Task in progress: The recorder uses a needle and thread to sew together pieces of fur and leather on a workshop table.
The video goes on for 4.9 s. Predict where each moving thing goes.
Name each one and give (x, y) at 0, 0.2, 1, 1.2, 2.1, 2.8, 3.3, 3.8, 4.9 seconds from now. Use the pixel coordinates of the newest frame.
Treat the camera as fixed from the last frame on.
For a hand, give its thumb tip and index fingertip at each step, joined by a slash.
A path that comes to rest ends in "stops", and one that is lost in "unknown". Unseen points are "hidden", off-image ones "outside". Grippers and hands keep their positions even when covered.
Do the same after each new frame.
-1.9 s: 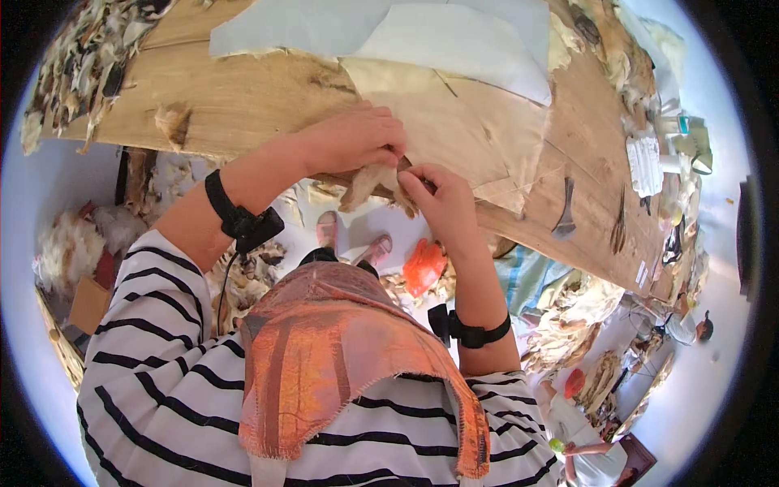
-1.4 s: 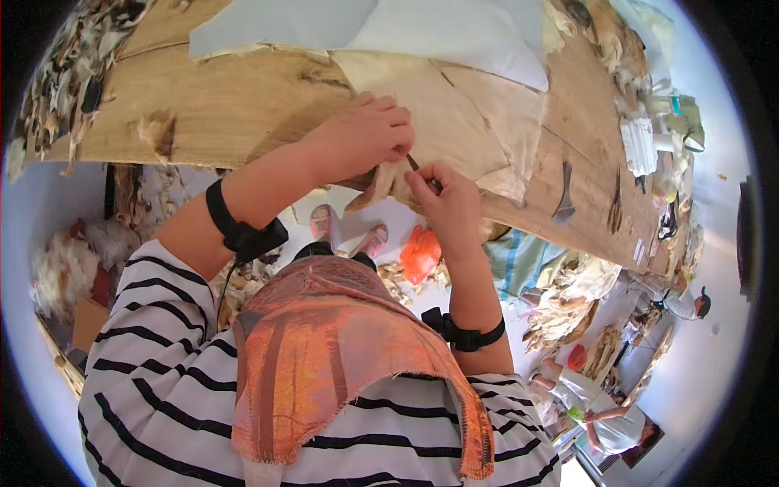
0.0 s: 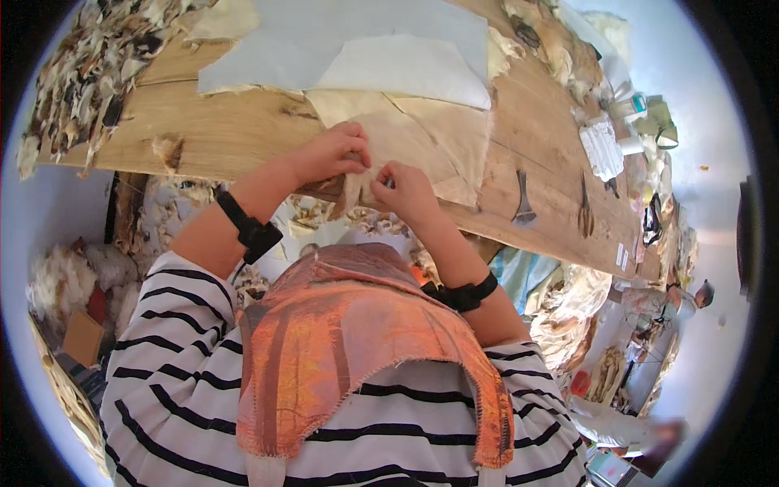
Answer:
right hand: (374, 186)/(382, 184) (375, 187)/(384, 183) (384, 170)/(390, 170) (381, 173)/(386, 172) (366, 181)/(361, 159) (365, 176)/(364, 165) (460, 252)/(459, 242) (283, 234)/(284, 229) (366, 198)/(358, 201)

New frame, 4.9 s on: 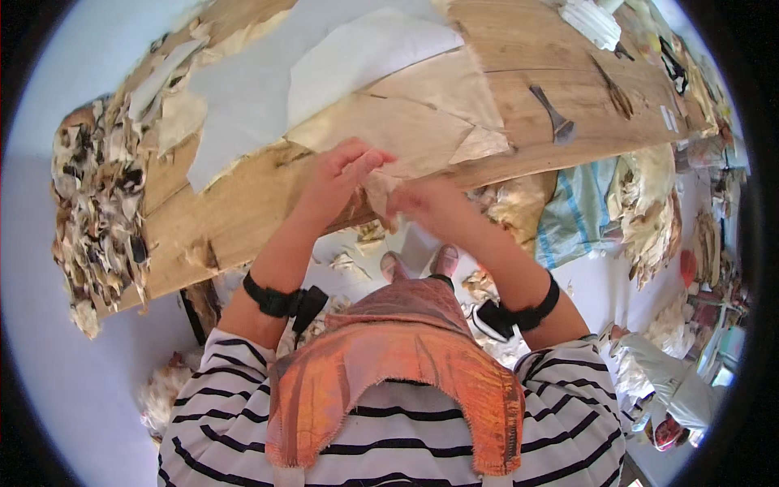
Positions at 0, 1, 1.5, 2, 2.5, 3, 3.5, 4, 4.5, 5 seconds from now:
large white paper pattern: (298, 73) (298, 73) (298, 73) (332, 96) (345, 80) stops
large patchwork fur pelt: (402, 122) (408, 118) (440, 146) (440, 146) (440, 146) (440, 146) (388, 185) (383, 194) (303, 159) (351, 168)
wide-bladed metal fur knife: (554, 116) (554, 116) (554, 116) (550, 105) (545, 93) (541, 82) (368, 157) (390, 160) (359, 142) (369, 153)
left hand: (387, 171)/(389, 167) (357, 176)/(365, 171) (311, 172)/(294, 164) (351, 202)/(335, 203) (353, 201)/(338, 199) (425, 212)/(406, 188) (416, 204)/(403, 201) (380, 210)/(374, 207) (306, 262)/(285, 265) (367, 188)/(369, 198)
right hand: (397, 202)/(392, 208) (591, 168)/(586, 160) (613, 43)/(613, 42) (390, 101)/(354, 85) (448, 73)/(438, 52) (524, 54)/(523, 61) (365, 171)/(360, 183) (385, 180)/(378, 186) (351, 139)/(351, 160) (360, 152)/(353, 161)

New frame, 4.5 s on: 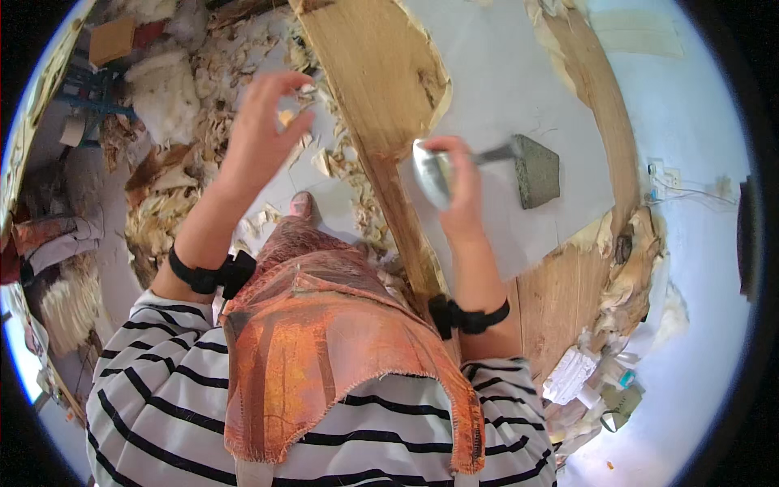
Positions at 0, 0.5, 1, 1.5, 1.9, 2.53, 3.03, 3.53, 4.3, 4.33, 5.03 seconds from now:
large white paper pattern: (505, 134) (505, 134) (505, 134) (505, 134) (505, 134) (505, 134) (505, 134) (466, 171) (556, 174) (557, 177) (542, 182)
large patchwork fur pelt: (432, 103) (419, 149) (422, 148) (424, 131) (424, 131) (549, 35) (494, 73) (497, 123) (441, 131) (433, 132) (466, 188)
wide-bladed metal fur knife: (456, 164) (443, 182) (434, 183) (495, 241) (513, 342) stops
left hand: (320, 110)/(315, 88) (399, 167)/(388, 169) (406, 163)/(392, 169) outside outside outside (483, 16)/(494, 8) (473, 25)/(509, 17) (441, 80)/(446, 91) (461, 61)/(463, 67) (465, 72)/(458, 64)
right hand: (454, 152)/(432, 152) (438, 160)/(427, 152) (422, 161)/(419, 150) (499, 220)/(488, 227) (516, 333)/(527, 334) unknown

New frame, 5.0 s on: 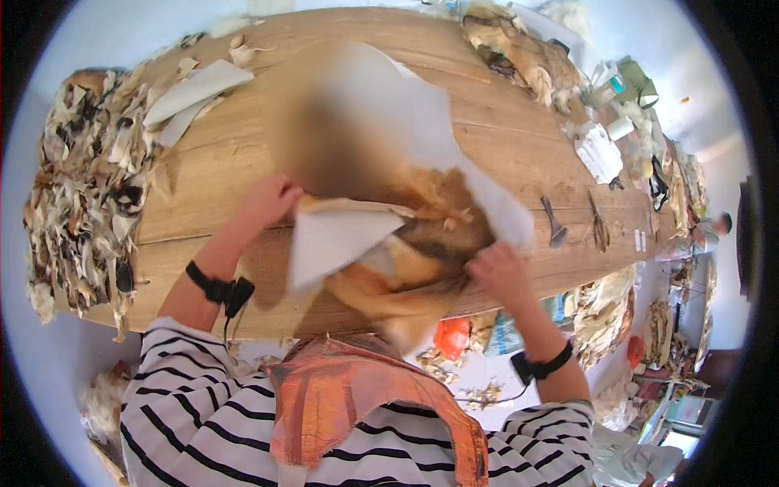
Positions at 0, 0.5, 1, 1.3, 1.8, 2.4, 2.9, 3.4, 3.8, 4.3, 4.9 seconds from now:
large white paper pattern: (420, 146) (410, 218) (376, 185) (347, 211) (365, 195) (365, 195) (347, 212) (390, 151) (373, 153) stops
large patchwork fur pelt: (408, 225) (400, 177) (469, 179) (469, 179) (469, 179) (469, 179) (469, 179) (469, 179) (469, 179) (326, 233) (308, 240)
wide-bladed metal fur knife: (553, 223) (553, 223) (553, 223) (553, 223) (553, 223) (553, 223) (544, 211) (500, 236) (460, 205) (440, 239) (443, 245)
flat gray-green stone: (415, 169) (415, 169) (415, 169) (415, 169) (350, 143) (366, 94) stops
left hand: (299, 192)/(288, 193) (363, 200)/(362, 191) (192, 304)/(188, 294) (268, 247)/(256, 216) (334, 214)/(320, 176) (325, 214)/(317, 178) (261, 281)/(260, 275) (377, 160)/(372, 156) (389, 269)/(397, 252) (426, 286)/(418, 272) (421, 276)/(421, 264)
right hand: (482, 275)/(473, 266) (439, 175)/(439, 166) (407, 179)/(403, 155) (338, 273)/(320, 272) (348, 172)/(332, 140) (432, 166)/(425, 141) (542, 204)/(548, 200) (490, 238)/(484, 217) (455, 207)/(452, 207) (423, 243)/(415, 246) (423, 248)/(408, 244)

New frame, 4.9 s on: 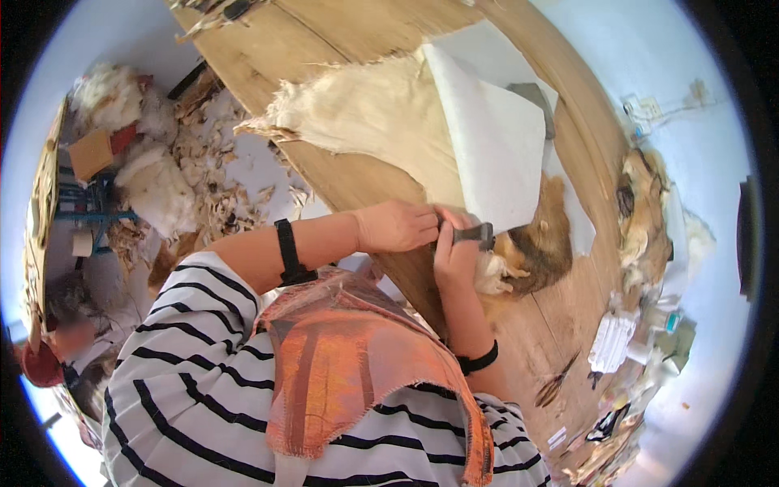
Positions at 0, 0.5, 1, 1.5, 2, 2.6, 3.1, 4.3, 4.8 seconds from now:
large patchwork fur pelt: (383, 122) (380, 120) (374, 112) (368, 109) (359, 94) (406, 91) (406, 91) (406, 91) (495, 146)
wide-bladed metal fur knife: (465, 234) (460, 230) (450, 160) (447, 138) (433, 116) (376, 43) (371, 43) (532, 215) (410, 87)
long cream-backed fur piece: hidden hidden hidden hidden hidden (286, 129) (216, 46) (284, 12) (284, 12)
left hand: (420, 239)/(430, 232) (427, 237)/(430, 229) (424, 222)/(422, 215) (415, 171)/(414, 152) (404, 146)/(407, 139) (261, 63)/(268, 57) outside (363, 91)/(375, 90) (364, 95)/(367, 89)
right hand: (446, 224)/(440, 209) (445, 222)/(438, 212) (437, 162)/(429, 153) (431, 143)/(420, 135) (414, 123)/(404, 115) (352, 64)/(339, 65) (351, 67)/(341, 74) (544, 195)/(542, 183) (409, 84)/(404, 86)

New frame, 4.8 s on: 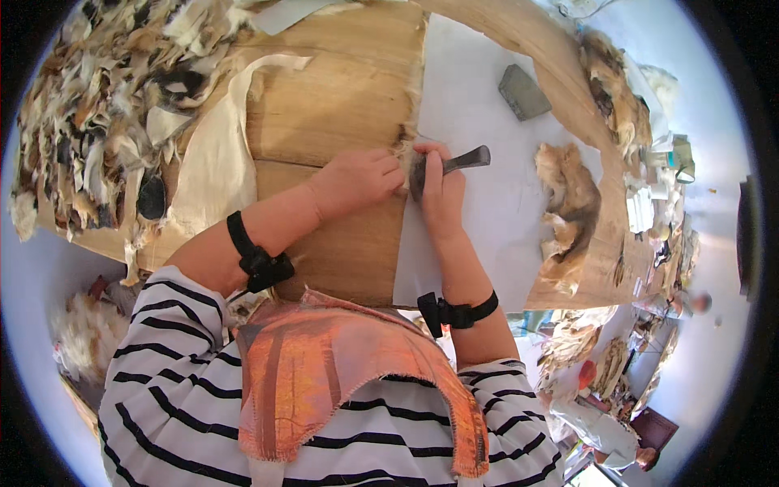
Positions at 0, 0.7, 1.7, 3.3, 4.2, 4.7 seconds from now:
large white paper pattern: (487, 177) (487, 177) (538, 148) (512, 146) stops
large patchwork fur pelt: (566, 207) (565, 204) (466, 173) stops
wide-bladed metal fur knife: (448, 166) (436, 146) (598, 263) (599, 275) stops
long cream-backed fur piece: (217, 152) (217, 152) (217, 152) (417, 243) (435, 236) (427, 235)
left hand: (390, 187)/(389, 181) (392, 167)/(392, 163) (528, 118)/(511, 79) (397, 197)/(390, 188) (427, 244)/(443, 197) (411, 254)/(414, 194)
right hand: (431, 153)/(418, 152) (420, 142)/(411, 145) (590, 254)/(597, 251) (496, 228)/(500, 225) (491, 222)/(497, 225) (619, 215)/(621, 206)

